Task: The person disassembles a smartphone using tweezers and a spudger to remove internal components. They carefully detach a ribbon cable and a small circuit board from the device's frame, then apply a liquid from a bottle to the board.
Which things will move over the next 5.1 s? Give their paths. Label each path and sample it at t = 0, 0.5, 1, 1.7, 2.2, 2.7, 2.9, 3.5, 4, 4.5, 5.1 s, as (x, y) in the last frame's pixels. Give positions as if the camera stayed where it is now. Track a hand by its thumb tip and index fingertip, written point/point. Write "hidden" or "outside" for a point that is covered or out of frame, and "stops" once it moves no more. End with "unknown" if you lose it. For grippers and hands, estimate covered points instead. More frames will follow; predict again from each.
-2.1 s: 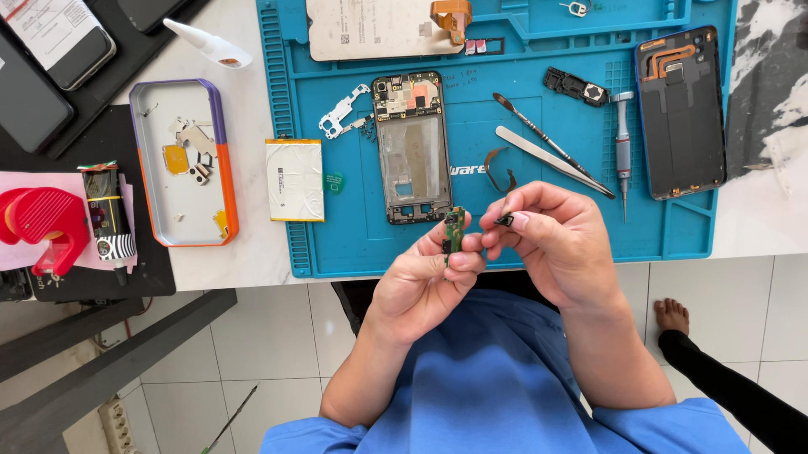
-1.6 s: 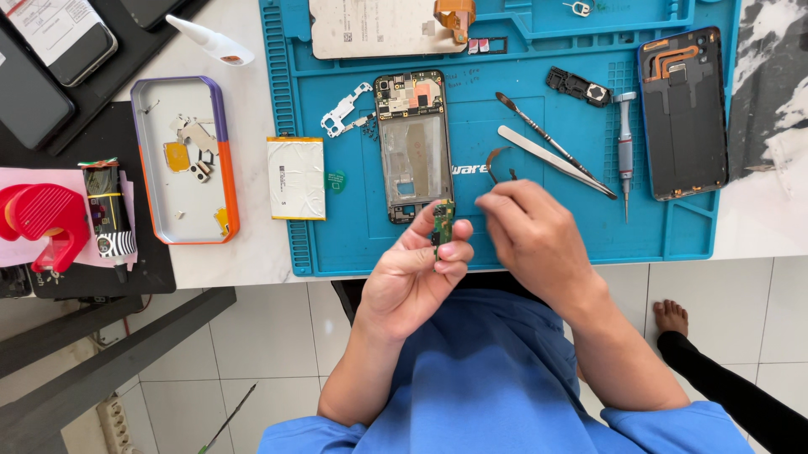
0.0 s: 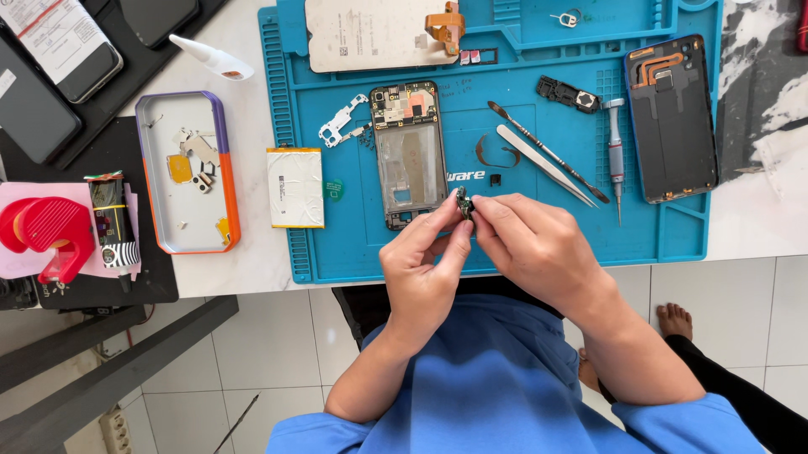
small green circuit board: (465, 206) (466, 218) (457, 222) (409, 225) (425, 229) (464, 212) (474, 210) (452, 227) (457, 240) (452, 231) (455, 247)
small black rubber cap: (495, 179) (495, 179) (495, 179) (495, 179) (502, 196) (512, 187) (505, 181) (517, 195) (511, 216) (505, 222) (507, 226)
small black rubber cap: hidden (478, 216) (491, 222) (511, 185) (496, 202) stops
left hand: (468, 226)/(454, 196) (468, 226)/(456, 193) (455, 224)/(449, 175) (428, 241)/(405, 192) (444, 235)/(445, 206) (527, 199)/(508, 188) (501, 186)/(500, 171) (509, 210)/(509, 200) (506, 221)/(506, 214) (492, 213)/(505, 225) (495, 230)/(506, 221)
right hand: (480, 205)/(474, 204) (487, 210)/(485, 220) (500, 220)/(492, 226) (530, 178)/(513, 178) (504, 191)/(501, 189) (520, 177)/(510, 178) (519, 174)/(505, 173) (526, 194)/(517, 183) (517, 223)/(516, 205) (515, 230)/(509, 217) (517, 227)/(520, 209)

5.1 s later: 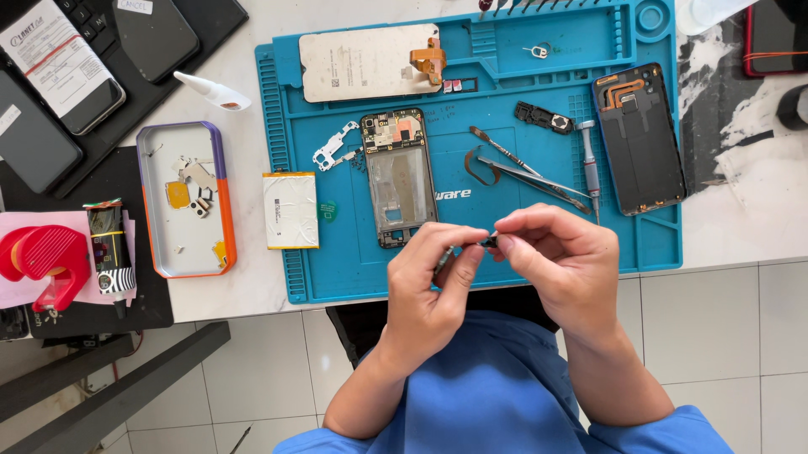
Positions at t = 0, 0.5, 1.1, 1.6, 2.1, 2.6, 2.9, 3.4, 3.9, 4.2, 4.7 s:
small green circuit board: (443, 261) (463, 277) (434, 238) (433, 242) (432, 241) (421, 237) (423, 251) (395, 240) (395, 246) (406, 262) (404, 281)
small black rubber cap: (490, 240) (492, 241) (483, 242) (479, 240) (483, 238) (465, 228) (464, 233) (438, 234) (441, 239) (456, 250) (462, 257)
left hand: (479, 244)/(488, 235) (487, 251)/(487, 243) (469, 241)/(473, 238) (470, 244)/(474, 239) (471, 240)/(474, 238) (458, 235)/(461, 231) (463, 240)/(462, 239) (436, 237)/(437, 223) (439, 242)/(438, 230) (456, 254)/(450, 245) (460, 265)/(452, 257)
right hand: (501, 241)/(503, 224) (498, 241)/(501, 228) (496, 241)/(484, 236) (485, 243)/(483, 238) (494, 236)/(483, 241) (516, 216)/(502, 206) (469, 238)/(466, 218) (487, 211)/(475, 205) (471, 226)/(471, 218) (465, 260)/(464, 247) (467, 262)/(470, 256)

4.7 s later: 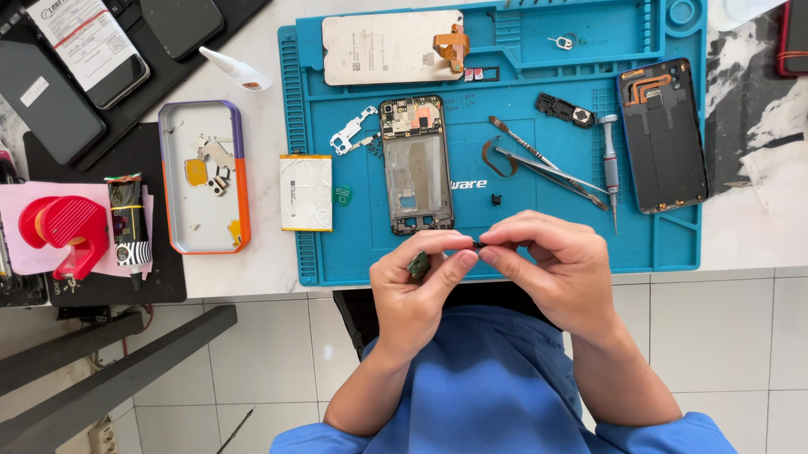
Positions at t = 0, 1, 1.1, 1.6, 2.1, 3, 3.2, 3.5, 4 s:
small green circuit board: (418, 265) (436, 248) (425, 246) (437, 267) (434, 243) (459, 244) (463, 242) (473, 237) (451, 228)
small black rubber cap: (477, 245) (481, 246) (487, 245) (490, 245) (485, 241) (523, 179) stops
silver tweezers: (550, 170) (550, 170) (550, 170) (550, 170) (550, 170) (550, 170) (550, 170) (550, 170) (558, 191)
left hand: (475, 251)/(468, 243) (469, 239)/(482, 243) (458, 230)/(472, 241) (498, 250)/(493, 236) (487, 238)/(488, 235) (471, 249)/(458, 193) (471, 248)/(469, 228) (472, 239)/(478, 234) (456, 231)/(452, 216)
right hand: (482, 249)/(486, 244) (486, 243)/(488, 249) (493, 243)/(494, 248) (498, 238)/(493, 245) (490, 244)/(487, 242) (485, 228)/(483, 228) (514, 198)/(507, 200) (551, 177)/(552, 166) (542, 219)/(562, 159)

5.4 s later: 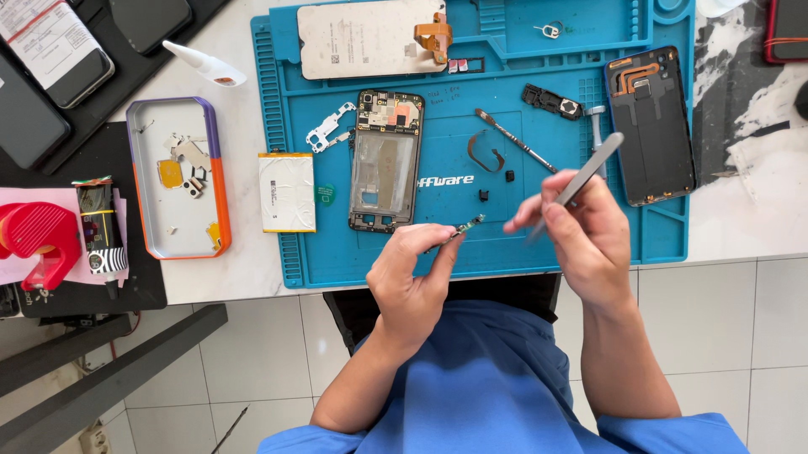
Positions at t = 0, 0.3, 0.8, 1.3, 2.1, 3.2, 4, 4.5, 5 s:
small green circuit board: (462, 228) (483, 244) (481, 243) (469, 207) (465, 226) (468, 242) (465, 236) (469, 238) (461, 233)
silver tweezers: (576, 187) (556, 232) (535, 218) (584, 191) (562, 252) (554, 206) (556, 236) (562, 188) (568, 235)
left hand: (462, 231)/(454, 232) (476, 248)/(468, 262) (478, 249)/(477, 207) (466, 214)/(460, 185) (462, 228)/(466, 188) (468, 245)/(473, 203) (463, 239)/(471, 201) (465, 238)/(473, 202) (457, 234)/(464, 194)
right hand: (550, 204)/(547, 184) (508, 260)/(521, 233) (498, 234)/(505, 216) (540, 207)/(538, 187) (489, 237)/(501, 235) (485, 240)/(495, 226) (486, 239)/(497, 229) (504, 223)/(509, 207) (496, 237)/(509, 227)

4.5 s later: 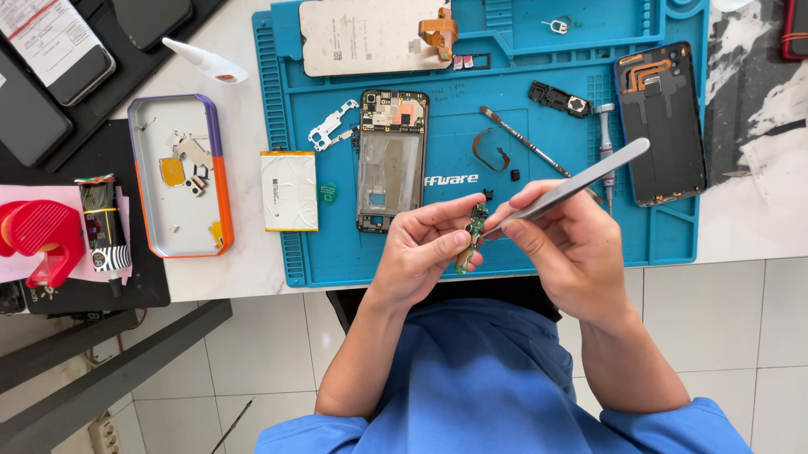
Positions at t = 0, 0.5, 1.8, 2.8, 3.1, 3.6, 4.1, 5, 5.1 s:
small green circuit board: (472, 237) (465, 232) (452, 226) (473, 210) stops
silver tweezers: (568, 188) (574, 236) (522, 165) stops
translucent squeeze bottle with needle tip: hidden hidden outside (581, 159) (575, 158) (574, 158) (574, 157) (719, 86) (785, 44)
left hand: (468, 238)/(477, 201) (460, 233)/(467, 192) (448, 231)/(430, 208) (460, 226)/(455, 225) stops
right hand: (508, 223)/(513, 207) (500, 237)/(513, 228) (719, 26)/outside (572, 157)/(582, 147) (571, 159)/(577, 149) (572, 154)/(572, 149) (573, 151)/(571, 151) (662, 110)/(761, 75) (745, 58)/outside

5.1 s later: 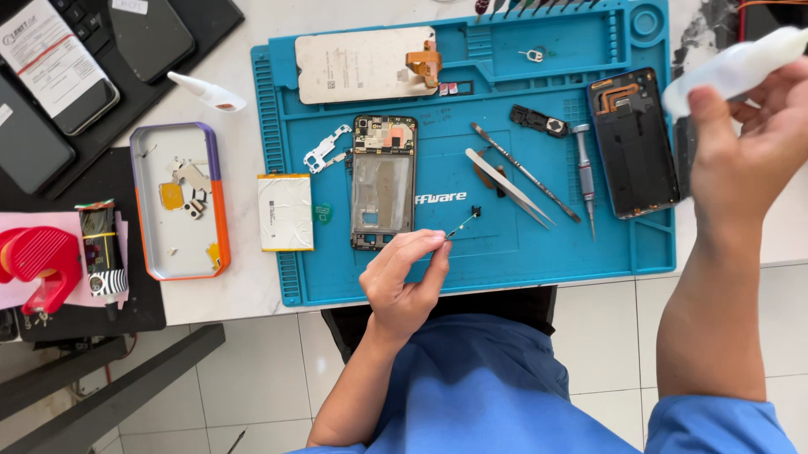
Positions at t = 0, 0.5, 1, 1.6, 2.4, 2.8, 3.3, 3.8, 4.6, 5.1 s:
silver tweezers: (508, 185) (508, 185) (504, 184) (527, 220) (524, 213) (532, 230) (522, 225) (519, 204) (515, 229) (518, 222)
translucent squeeze bottle with needle tip: (730, 72) (736, 31) (729, 34) stops
right hand: (701, 84)/(764, 60) (705, 43)/(762, 23) (518, 203)/(515, 193) (490, 233)/(496, 217) (480, 225)/(491, 217) (484, 234)/(497, 225) (480, 230)/(490, 223) (481, 218)/(490, 213) (476, 233)/(485, 227) (479, 229)/(488, 225)

